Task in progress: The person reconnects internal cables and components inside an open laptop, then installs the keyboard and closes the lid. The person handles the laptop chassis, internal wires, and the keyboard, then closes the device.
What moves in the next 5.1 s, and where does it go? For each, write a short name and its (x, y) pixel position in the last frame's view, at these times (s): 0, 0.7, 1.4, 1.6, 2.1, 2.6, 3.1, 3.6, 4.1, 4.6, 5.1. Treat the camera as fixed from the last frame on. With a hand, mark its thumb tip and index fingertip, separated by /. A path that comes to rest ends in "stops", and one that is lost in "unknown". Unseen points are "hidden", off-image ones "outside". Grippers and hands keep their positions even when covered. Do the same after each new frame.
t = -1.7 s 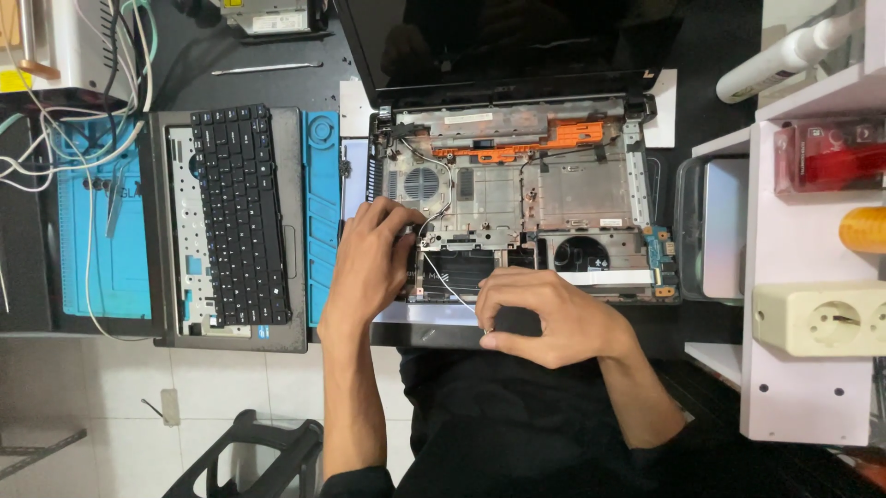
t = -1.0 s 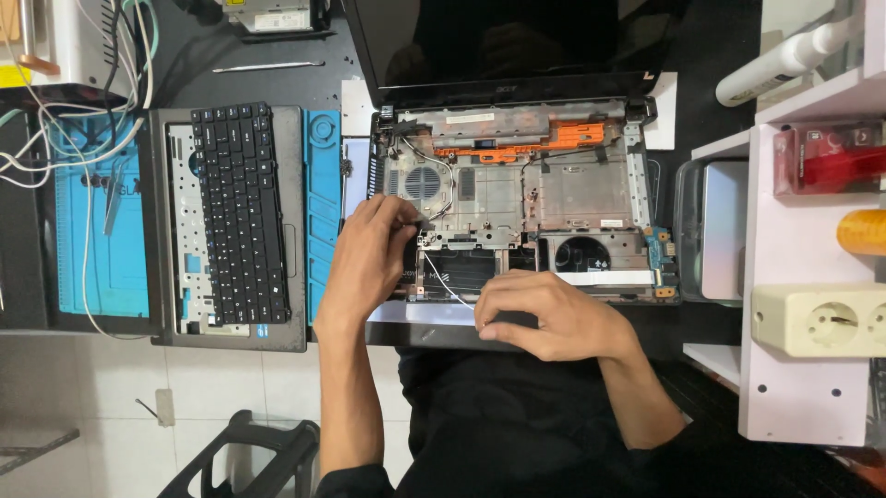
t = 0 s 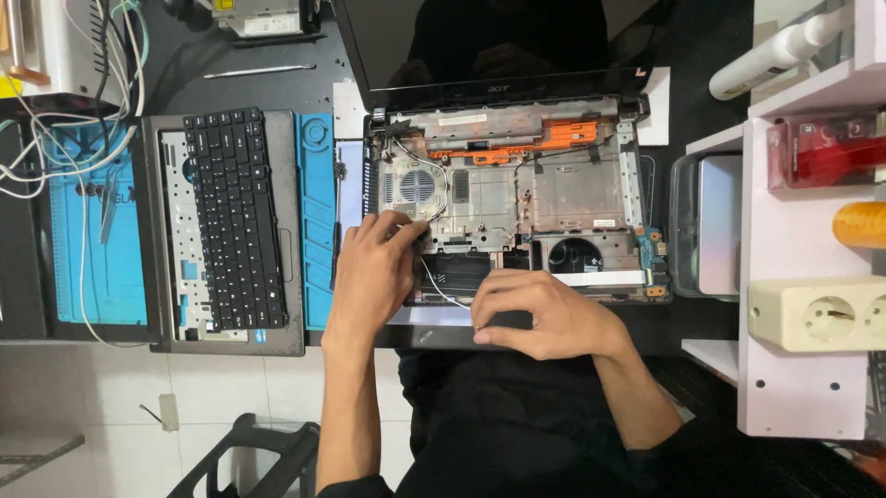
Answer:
thin white laptop wire: (440, 290) (458, 282) (451, 289) (451, 289) (449, 289) (453, 286) (462, 278) (465, 280) (480, 288) (480, 293) (476, 333)
left hand: (408, 244)/(424, 226) (405, 255)/(425, 226) (416, 270)/(427, 227) (416, 261)/(427, 226) (416, 259)/(431, 224) (405, 261)/(422, 225) (414, 277)/(428, 230) (413, 281)/(424, 238) (483, 323)/(468, 283) (496, 320)/(471, 296) (492, 302)/(465, 304)
right hand: (481, 342)/(486, 332) (497, 307)/(499, 305) (489, 312)/(491, 310) (490, 312)/(488, 308) (489, 304)/(489, 303) (493, 296)/(494, 292) (508, 277)/(512, 270) (524, 292)/(523, 267) (522, 318)/(515, 280) (515, 317)/(510, 280) (510, 315)/(501, 280)

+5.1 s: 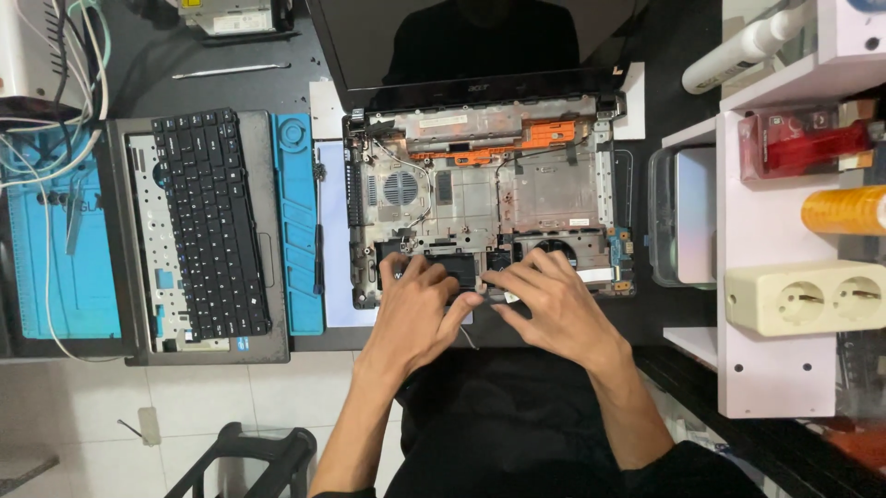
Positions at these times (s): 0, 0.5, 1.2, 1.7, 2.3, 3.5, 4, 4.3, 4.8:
open black laptop with exposed chassis: (489, 188) (489, 188) (493, 188) (486, 185) (485, 163) stops
thin white laptop wire: (464, 329) (436, 281) stops
left hand: (479, 298)/(452, 301) (398, 285)/(396, 277) (351, 213)/(341, 191) (346, 184)/(342, 176) (340, 171)/(337, 160) (354, 109)/(340, 114) (357, 110)/(339, 115) (358, 108)/(337, 114) (345, 101)/(341, 105)
right hand: (497, 310)/(488, 275) (515, 312)/(521, 269) (617, 145)/(646, 97) (613, 36)/(628, 7) (645, 11)/outside (637, 55)/(670, 23) (650, 55)/outside (664, 29)/outside (669, 33)/(666, 19)

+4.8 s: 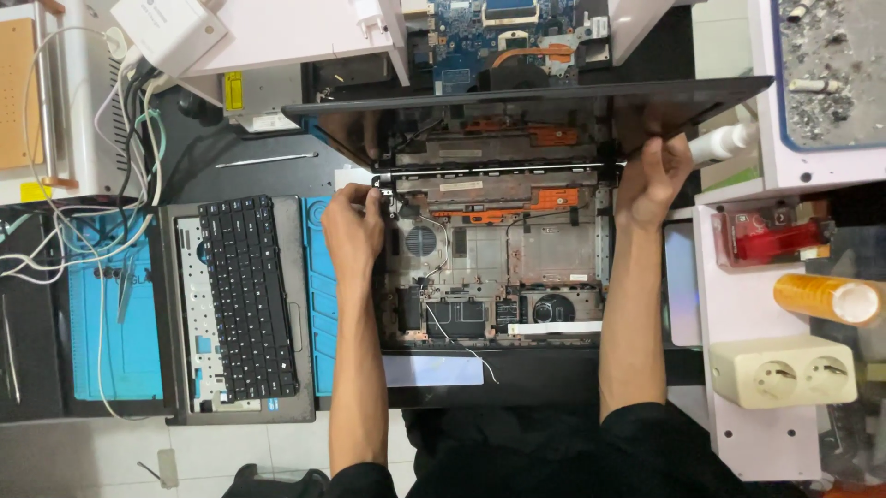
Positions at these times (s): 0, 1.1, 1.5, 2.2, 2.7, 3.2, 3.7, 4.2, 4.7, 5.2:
open black laptop with exposed chassis: (496, 238) (497, 239) (507, 252) (501, 243) (504, 244) (503, 243) (495, 243) (495, 246) (488, 233) (499, 242)
left hand: (374, 189)/(370, 191) (330, 164)/(337, 125) (328, 95)/(334, 73) (326, 80)/(333, 76) (325, 27)/(316, 40) outside (347, 188)/(327, 157) (376, 277)/(363, 243) (371, 276)/(362, 244) (384, 284)/(367, 258)
right hand: (655, 141)/(652, 126) (633, 146)/(677, 116) (419, 259)/(420, 234) (385, 245)/(388, 202) (385, 247)/(387, 207) (380, 246)/(386, 207) (391, 258)/(381, 217) (603, 306)/(629, 272) (605, 299)/(630, 272) (649, 327)/(647, 283)

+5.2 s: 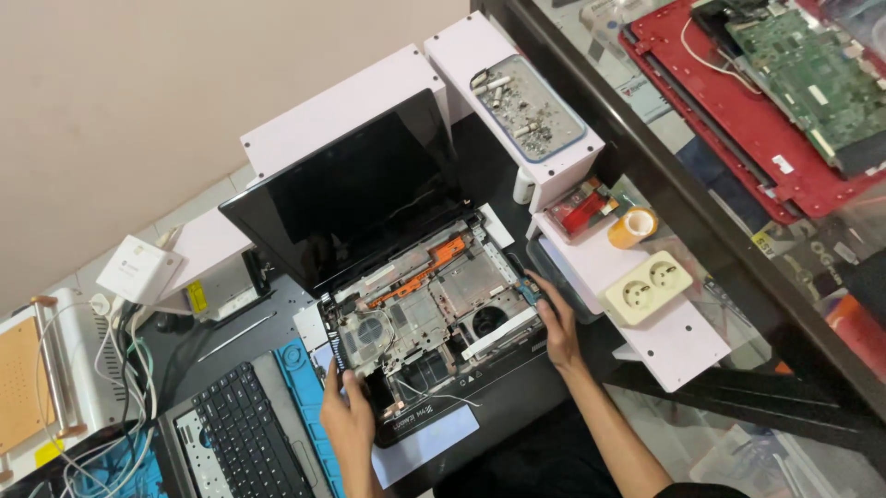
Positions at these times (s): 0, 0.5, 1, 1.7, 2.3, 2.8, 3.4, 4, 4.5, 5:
black laptop keyboard: (253, 445) (253, 445) (253, 445) (253, 445) (253, 445) (269, 452) (238, 477) (257, 474) (257, 474) (237, 475)
gray laptop palmrest cover: (249, 445) (249, 445) (249, 445) (249, 445) (249, 445) (249, 445) (249, 445) (259, 479) (259, 478) (235, 483)
left hand: (350, 370)/(332, 358) (336, 407)/(334, 380) (337, 422)/(339, 393) (337, 420)/(338, 390) (343, 424)/(333, 401) (324, 494)/outside outside outside outside outside
right hand: (541, 301)/(529, 273) (538, 293)/(524, 266) (536, 307)/(525, 277) (532, 301)/(519, 274) (538, 303)/(527, 273) (478, 350)/(475, 327) (248, 392)/(230, 381) (228, 404)/(224, 379) (229, 405)/(219, 380) (221, 399)/(211, 371)

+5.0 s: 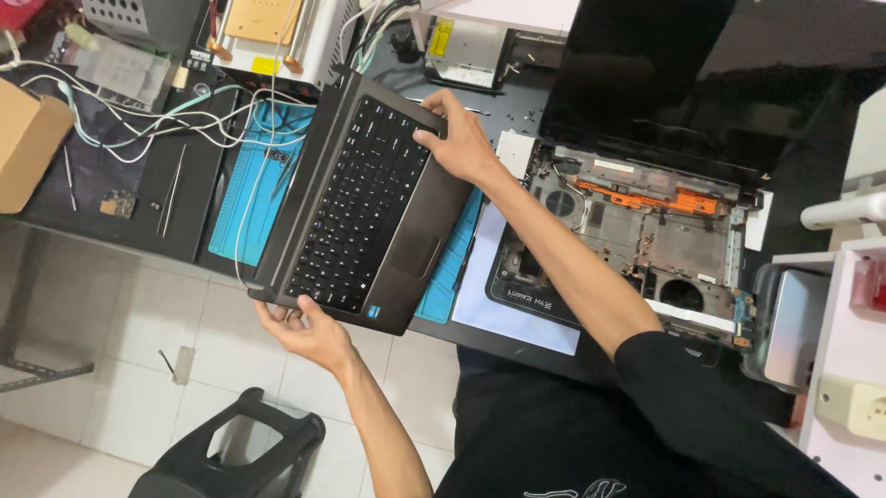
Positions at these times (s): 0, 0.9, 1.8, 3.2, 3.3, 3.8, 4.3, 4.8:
black laptop keyboard: (361, 205) (603, 166) (720, 194) (702, 184) (701, 172) (698, 110) (642, 189) (645, 218)
gray laptop palmrest cover: (372, 209) (630, 179) (747, 206) (720, 195) (720, 183) (718, 128) (644, 209) (644, 236)
left hand: (306, 300)/(259, 296) (456, 163)/(422, 133) (598, 124)/(574, 104) (571, 163)/(567, 129) (570, 152)/(564, 122) (554, 121)/(534, 93) (521, 179)/(516, 153) (545, 201)/(530, 174)
right hand: (416, 136)/(429, 107) (846, 98)/(845, 99) outside outside outside outside (783, 244)/(784, 238) (761, 267)/(764, 266)

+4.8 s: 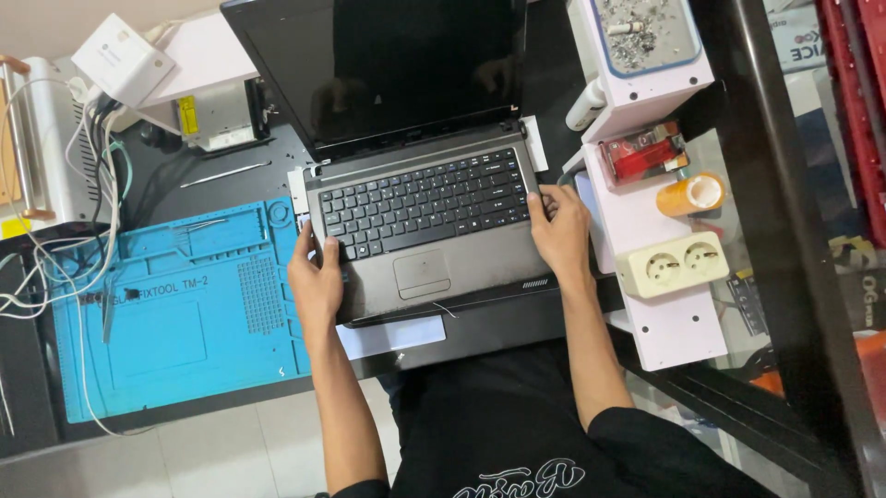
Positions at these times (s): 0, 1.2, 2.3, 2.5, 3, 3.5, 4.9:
black laptop keyboard: (425, 205) (434, 186) hidden hidden hidden hidden (434, 205)
gray laptop palmrest cover: (429, 223) (437, 205) (413, 113) (409, 101) (410, 111) (417, 157) (440, 224)
left hand: (330, 240)/(308, 221) (284, 221)/(301, 209) (250, 137)/(266, 143) (247, 127)/(263, 139) (251, 132)/(268, 144) (269, 193)/(286, 187) (327, 160)/(301, 116)
right hand: (533, 196)/(538, 192) (567, 188)/(555, 175) (573, 74)/(547, 81) (575, 59)/(558, 84) (571, 71)/(550, 64) (578, 128)/(573, 105) (532, 262)/(541, 238)

